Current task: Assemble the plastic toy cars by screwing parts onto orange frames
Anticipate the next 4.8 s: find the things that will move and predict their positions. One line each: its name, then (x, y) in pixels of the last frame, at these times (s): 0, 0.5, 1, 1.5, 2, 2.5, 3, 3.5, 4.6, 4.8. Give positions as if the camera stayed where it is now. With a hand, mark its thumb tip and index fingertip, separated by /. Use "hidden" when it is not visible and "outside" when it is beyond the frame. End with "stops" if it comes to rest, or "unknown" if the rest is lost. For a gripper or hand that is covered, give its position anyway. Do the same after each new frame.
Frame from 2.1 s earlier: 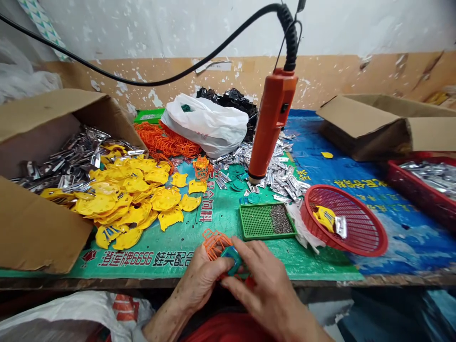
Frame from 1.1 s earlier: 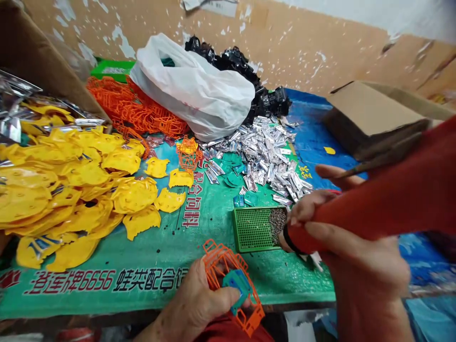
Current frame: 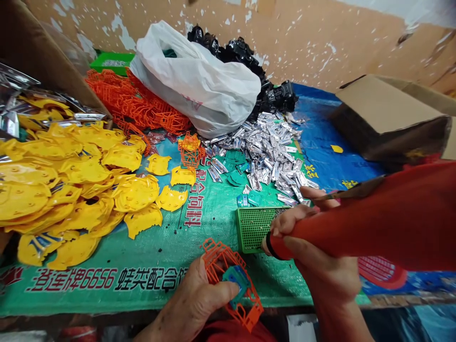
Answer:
orange electric screwdriver: (374, 220) (401, 227) hidden hidden hidden hidden (405, 230) (379, 229) hidden hidden
orange plastic car frame: (232, 282) (228, 282) (228, 284) (228, 288) (225, 288) (227, 279) (224, 270) stops
teal plastic car part: (236, 283) (231, 279) (233, 281) (232, 284) (228, 280) (232, 277) (229, 271) (228, 269) (224, 263) (223, 265)
left hand: (239, 287)/(247, 253) (237, 278)/(240, 260) (244, 285)/(246, 270) (243, 287)/(245, 271) (249, 286)/(245, 279) (239, 285)/(240, 265) (235, 272)/(236, 255) (234, 271)/(233, 257) (228, 267)/(227, 251) (228, 269)/(226, 255)
right hand: (282, 232)/(302, 190) (294, 234)/(321, 183) unknown

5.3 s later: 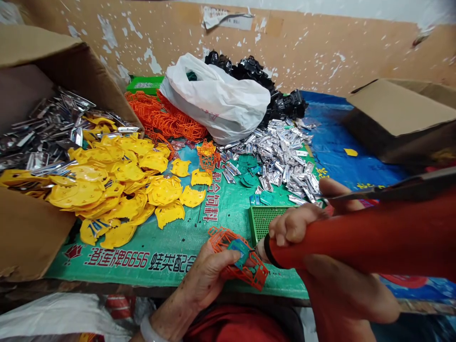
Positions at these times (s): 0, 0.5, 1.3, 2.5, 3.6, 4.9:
orange electric screwdriver: (374, 237) (375, 237) (399, 217) (377, 230) (353, 250) (355, 254)
orange plastic car frame: (238, 257) (237, 260) (236, 254) (237, 248) (235, 257) (234, 261)
left hand: (243, 254)/(240, 244) (246, 257)/(242, 246) (242, 250)/(241, 234) (244, 245)/(242, 234) (243, 245)/(244, 244) (248, 252)/(248, 245)
right hand: (305, 249)/(331, 186) (300, 255)/(316, 203) (317, 223)/(339, 176) (288, 230)/(304, 202) (342, 269)/(315, 195) (273, 270)/(289, 215)

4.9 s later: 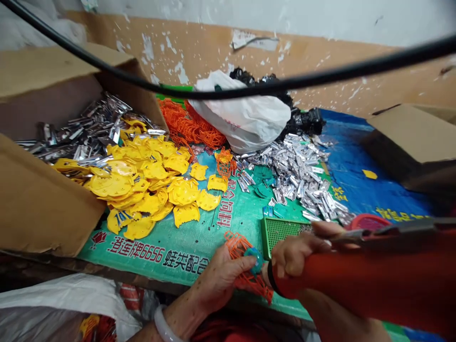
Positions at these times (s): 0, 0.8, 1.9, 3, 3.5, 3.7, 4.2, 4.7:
orange electric screwdriver: (374, 276) hidden (350, 114) stops
orange plastic car frame: (248, 266) (237, 263) (211, 252) (239, 242) (263, 260) (260, 261) (267, 271) (268, 277)
teal plastic car part: (253, 260) (241, 254) hidden hidden hidden hidden hidden hidden
silver plastic trim strip: hidden hidden (244, 177) (240, 255) (263, 289) (274, 291) (276, 302) (279, 313)
left hand: (264, 259)/(262, 252) (241, 249)/(245, 240) (223, 249)/(221, 233) (246, 266)/(246, 241) (253, 289)/(277, 289) (254, 293)/(281, 295) (262, 307)/(287, 309) (264, 318)/(293, 319)

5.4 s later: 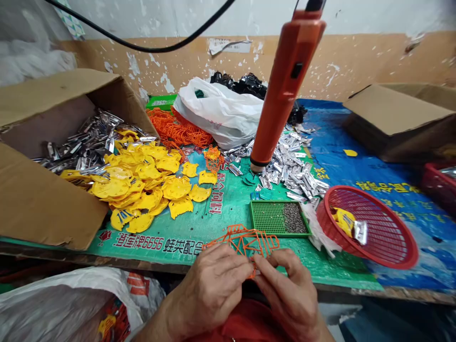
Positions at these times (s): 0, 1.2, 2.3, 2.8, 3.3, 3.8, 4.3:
orange electric screwdriver: (284, 90) (284, 90) (284, 90) (284, 90) (284, 90) (283, 89) (313, 104)
orange plastic car frame: (244, 247) (252, 253) (245, 260) (248, 257) (237, 248) (228, 240) (235, 233)
teal plastic car part: hidden hidden (246, 262) (249, 253) hidden hidden hidden
silver plastic trim strip: hidden (250, 279) (245, 280) (253, 267) (240, 247) (230, 233) (235, 232)
left hand: (241, 275)/(260, 276) (241, 275)/(247, 285) (237, 283)/(239, 297) (256, 278)/(264, 298) unknown
right hand: (261, 268)/(254, 262) (270, 274)/(261, 267) (250, 284)/(252, 286) (254, 273)/(256, 255) (277, 220)/(281, 201) (243, 146)/(251, 128) (262, 165)/(274, 140)

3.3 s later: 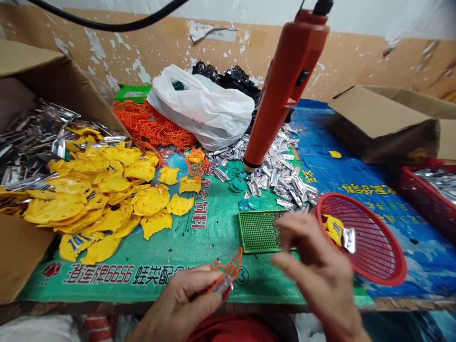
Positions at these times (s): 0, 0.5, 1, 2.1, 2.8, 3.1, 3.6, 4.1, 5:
orange electric screwdriver: (281, 93) (276, 86) (317, 110) (329, 201) (332, 204) (318, 208) (318, 200) (318, 212) (344, 217)
orange plastic car frame: (221, 281) (210, 269) (219, 258) (219, 261) (221, 263) (219, 268) (221, 269) (220, 271) hidden
silver plastic trim strip: (225, 281) (214, 259) (220, 256) (221, 258) (223, 257) (224, 257) (225, 260) (224, 262) hidden
right hand: (268, 249)/(273, 225) (224, 161)/(235, 135) (250, 188)/(264, 153) (257, 227)/(265, 221) (271, 222)/(300, 166) (243, 235)/(265, 191) (236, 239)/(246, 237) (232, 245)/(244, 230) (263, 234)/(296, 181)

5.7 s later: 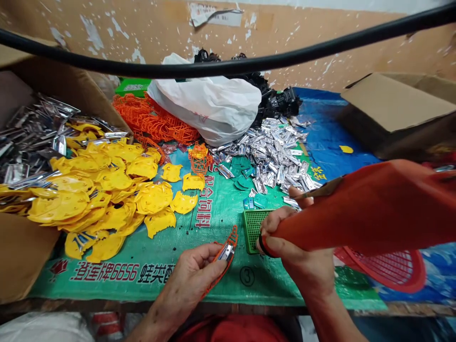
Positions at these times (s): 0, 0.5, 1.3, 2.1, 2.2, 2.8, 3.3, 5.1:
orange electric screwdriver: (363, 211) (366, 213) (358, 215) (326, 292) (323, 291) (312, 290) (297, 311) hidden
orange plastic car frame: (224, 256) (224, 256) (221, 255) (229, 259) (229, 259) (228, 256) (228, 257) (211, 252)
silver plastic trim strip: (225, 254) (225, 253) (223, 251) (228, 262) (229, 262) (229, 260) (230, 260) (210, 259)
left hand: (232, 256)/(234, 259) (233, 257)/(235, 257) (225, 259)/(222, 234) (238, 284)/(236, 255) (239, 285)/(237, 256) (239, 280)/(237, 255) (237, 280)/(239, 256) (212, 277)/(210, 244)
right hand: (266, 235)/(274, 229) (265, 236)/(272, 233) (261, 236)/(270, 234) (296, 300)/(335, 190) (286, 283)/(324, 194) (312, 249)/(305, 208) (249, 312)/(298, 220) unknown

